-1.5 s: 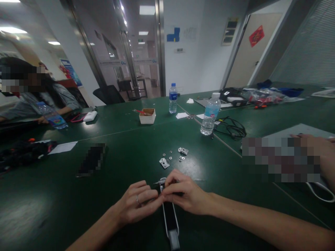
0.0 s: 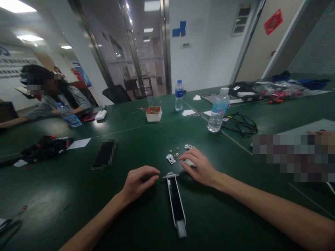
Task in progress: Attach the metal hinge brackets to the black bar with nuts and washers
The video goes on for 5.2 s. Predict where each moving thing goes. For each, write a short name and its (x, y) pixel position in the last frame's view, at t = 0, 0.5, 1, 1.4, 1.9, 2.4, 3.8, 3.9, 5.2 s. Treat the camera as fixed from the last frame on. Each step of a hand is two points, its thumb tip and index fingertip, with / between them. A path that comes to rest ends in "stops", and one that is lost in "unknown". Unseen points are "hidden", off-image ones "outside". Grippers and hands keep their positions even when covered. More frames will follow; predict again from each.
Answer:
small metal washer: hidden (155, 199) (155, 199) (155, 199) (155, 199) (157, 202) (163, 177) (163, 177) hidden
left hand: (157, 177)/(159, 174) (157, 179)/(158, 176) (161, 181)/(163, 177) (162, 180)/(164, 177) (165, 181)/(167, 171) (157, 202)/(156, 198) (162, 180)/(165, 178) (162, 180)/(166, 178) (168, 180)/(167, 174)
right hand: (182, 165)/(178, 162) (181, 177)/(180, 177) (181, 177)/(183, 178) (181, 177)/(183, 178) (180, 177)/(183, 178) (180, 177)/(183, 179) (182, 177)/(185, 180) (182, 178)/(185, 180) (189, 154)/(184, 151)

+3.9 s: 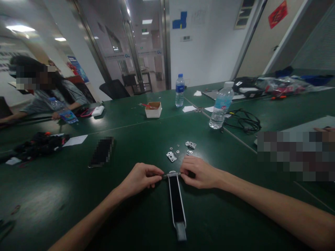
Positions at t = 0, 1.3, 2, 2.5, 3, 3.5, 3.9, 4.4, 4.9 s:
thin metal washer: (178, 146) (178, 146) (179, 146) (182, 153) hidden hidden hidden hidden hidden
left hand: (162, 179)/(166, 177) (168, 179)/(168, 172) (167, 179)/(168, 173) (167, 180)/(168, 173) (167, 179)/(168, 173) (167, 179)/(168, 172) (165, 175)/(166, 169) (170, 192)/(174, 192) (160, 176)/(159, 179)
right hand: (182, 176)/(186, 178) (190, 151)/(185, 148) (184, 158)/(180, 147) (187, 162)/(186, 159) (186, 163)/(187, 161) (185, 169)/(188, 169) (184, 164)/(185, 166) (175, 192)/(174, 190) (182, 163)/(183, 168)

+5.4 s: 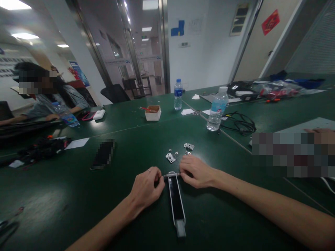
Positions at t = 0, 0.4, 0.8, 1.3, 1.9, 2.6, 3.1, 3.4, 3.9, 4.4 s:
left hand: (162, 178)/(161, 180) (160, 179)/(161, 180) (161, 179)/(162, 179) (164, 178)/(166, 177) (165, 179)/(166, 178) (165, 179)/(166, 177) (165, 179)/(166, 178) (165, 179)/(166, 178) (165, 179)/(166, 177) (164, 179)/(164, 169)
right hand: (182, 174)/(187, 178) (182, 175)/(187, 177) (182, 175)/(187, 177) (182, 176)/(186, 178) (182, 176)/(186, 178) (181, 176)/(187, 178) (184, 168)/(187, 171) (193, 152)/(191, 151) (189, 153)/(190, 154) (180, 163)/(177, 165)

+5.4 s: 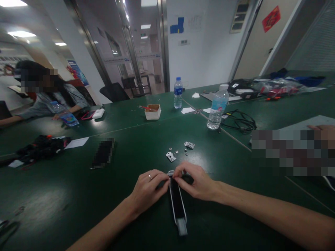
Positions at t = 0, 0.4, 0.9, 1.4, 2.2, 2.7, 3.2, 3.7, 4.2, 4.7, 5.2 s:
left hand: (168, 182)/(170, 180) (162, 175)/(164, 175) (160, 177)/(161, 177) (159, 178)/(163, 174) (163, 176)/(168, 175) (164, 176)/(167, 175) (164, 176)/(165, 174) (165, 178)/(166, 179) (166, 177)/(166, 177) stops
right hand: (177, 179)/(175, 178) (181, 169)/(181, 170) (181, 173)/(181, 174) (182, 174)/(181, 175) (182, 174)/(181, 175) (182, 174)/(181, 175) (182, 175)/(180, 175) (182, 176)/(181, 176) stops

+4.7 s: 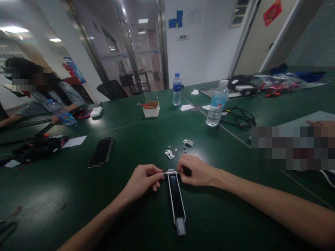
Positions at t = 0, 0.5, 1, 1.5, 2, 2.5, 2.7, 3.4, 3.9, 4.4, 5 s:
metal hinge bracket: (170, 155) (170, 155) (170, 155) (170, 155) (170, 155) (170, 155) (170, 155) (170, 155) (170, 155) (152, 169) (156, 174)
metal hinge bracket: (188, 143) (188, 143) (188, 143) (188, 143) (188, 143) (188, 143) (188, 143) (187, 142) (188, 144) (184, 157) (185, 169)
left hand: (165, 175)/(166, 175) (167, 176)/(167, 176) (166, 178)/(164, 176) (166, 178)/(164, 176) (166, 177)/(165, 176) (166, 178)/(165, 175) (165, 178)/(163, 174) (165, 167)/(162, 164) (177, 159)/(170, 152) (162, 169)/(157, 166) (163, 182)/(162, 172)
right hand: (181, 174)/(181, 174) (181, 175)/(181, 175) (181, 175)/(180, 175) (181, 175)/(180, 175) (181, 175)/(180, 175) (182, 175)/(179, 175) (182, 176)/(178, 174) (188, 149)/(186, 147) (190, 145)/(191, 146) (189, 160)/(191, 161) (187, 172)/(188, 171)

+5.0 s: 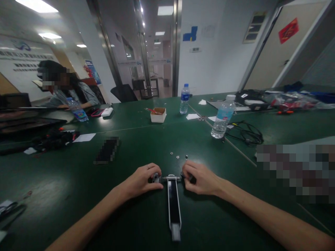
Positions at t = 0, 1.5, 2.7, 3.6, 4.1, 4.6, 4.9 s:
metal hinge bracket: (156, 178) (160, 178) (164, 178) stops
small metal washer: (177, 157) (177, 157) hidden (183, 171) (183, 172) (181, 173) (181, 174)
left hand: (162, 187)/(162, 177) (162, 181)/(164, 179) (163, 178)/(167, 177) stops
right hand: (186, 181)/(188, 180) (182, 179)/(181, 177) (183, 164)/(181, 161) (187, 175)/(184, 175) (187, 176)/(184, 176) (185, 177)/(181, 177) (185, 178)/(180, 177)

